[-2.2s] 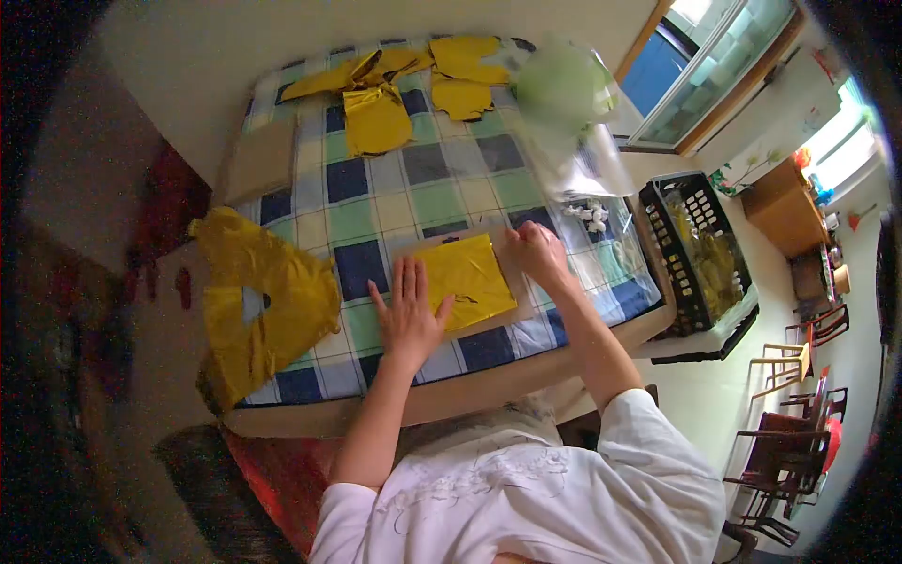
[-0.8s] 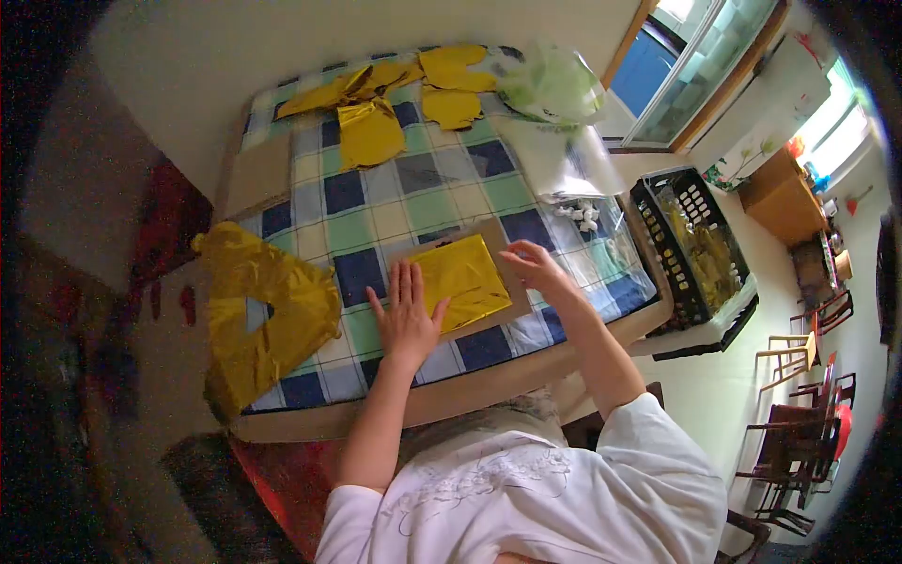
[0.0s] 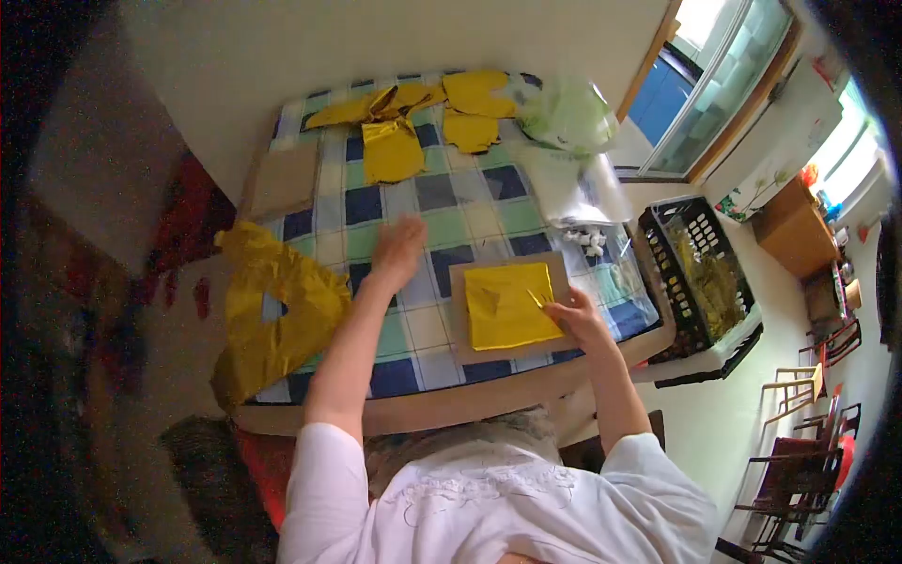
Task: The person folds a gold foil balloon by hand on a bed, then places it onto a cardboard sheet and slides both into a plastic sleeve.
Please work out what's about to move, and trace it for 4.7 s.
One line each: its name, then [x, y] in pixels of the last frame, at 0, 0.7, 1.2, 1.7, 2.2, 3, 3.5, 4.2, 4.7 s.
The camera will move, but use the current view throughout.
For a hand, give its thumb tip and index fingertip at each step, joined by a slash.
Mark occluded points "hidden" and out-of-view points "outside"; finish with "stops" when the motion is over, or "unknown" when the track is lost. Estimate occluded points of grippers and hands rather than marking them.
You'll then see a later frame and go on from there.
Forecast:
folded gold foil balloon: [510, 305] [491, 298] [474, 312] [473, 314] [474, 343] [469, 391] [469, 395] [455, 291] [454, 294]
brown cardboard sheet: [510, 306] [492, 299] [475, 315] [474, 317] [474, 348] [465, 388] [464, 390] [449, 285] [448, 289]
clear plastic sleeve with printed text: [448, 200] [466, 237] [457, 258] [460, 262] [471, 314] [435, 341] [445, 361] [462, 280] [466, 281]
left hand: [408, 247]/[421, 225] [452, 264]/[448, 261] [462, 267]/[469, 249] [464, 275]/[473, 256] [467, 325]/[483, 300] [395, 375]/[401, 376] [399, 396]/[407, 400] [444, 328]/[434, 291] [412, 283]/[404, 259]
right hand: [546, 307]/[547, 289] [521, 293]/[530, 274] [501, 304]/[515, 268] [503, 307]/[509, 271] [505, 292]/[508, 277] [519, 340]/[508, 348] [528, 371]/[517, 379] [496, 267]/[500, 274] [507, 325]/[509, 317]

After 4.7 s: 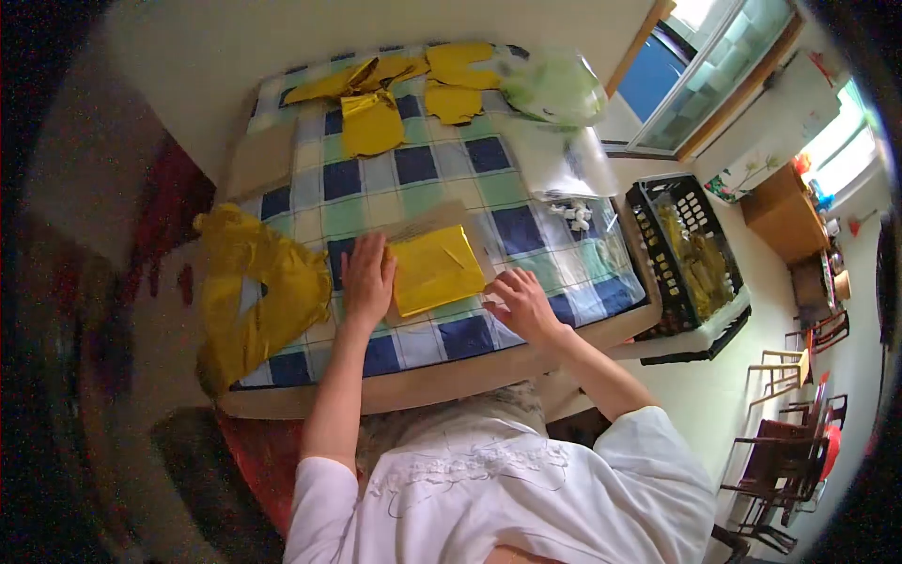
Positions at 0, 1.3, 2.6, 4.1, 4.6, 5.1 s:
thin translucent straw: hidden [611, 232] hidden [467, 255] stops
left hand: [392, 258]/[383, 234] [430, 295]/[440, 261] [431, 297]/[428, 260] [466, 353]/[455, 323] [466, 356]/[453, 331] [473, 354]/[472, 322]
right hand: [488, 301]/[490, 293] [605, 250]/[606, 249] [492, 311]/[490, 290] [451, 305]/[458, 288] [436, 302]/[428, 279] [611, 230]/[621, 231]

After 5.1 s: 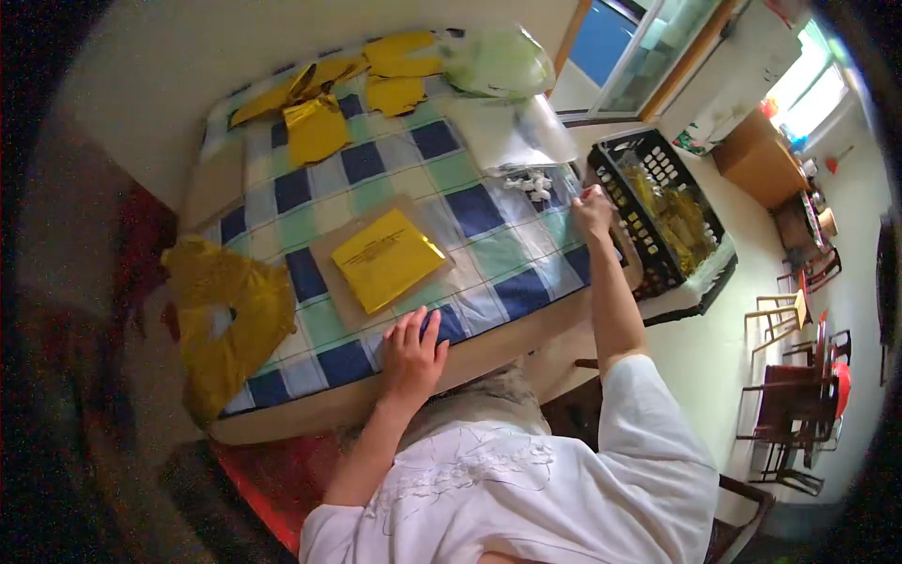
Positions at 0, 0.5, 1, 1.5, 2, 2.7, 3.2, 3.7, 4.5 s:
thin translucent straw: [433, 247] [433, 247] [421, 274] [412, 287] hidden hidden hidden hidden hidden
left hand: [445, 346]/[437, 313] [400, 321]/[393, 299] [424, 347]/[417, 321] [419, 344]/[413, 320] [399, 289]/[397, 259] [398, 290]/[394, 260] [447, 293]/[445, 285] [454, 287]/[452, 285] [139, 340]/[131, 324]
right hand: [575, 196]/[586, 195] [490, 279]/[487, 274] [436, 306]/[406, 282] [431, 315]/[408, 298] [462, 293]/[461, 276] [464, 268]/[465, 258] [453, 267]/[456, 271] [455, 271]/[459, 275] [459, 265]/[461, 266]

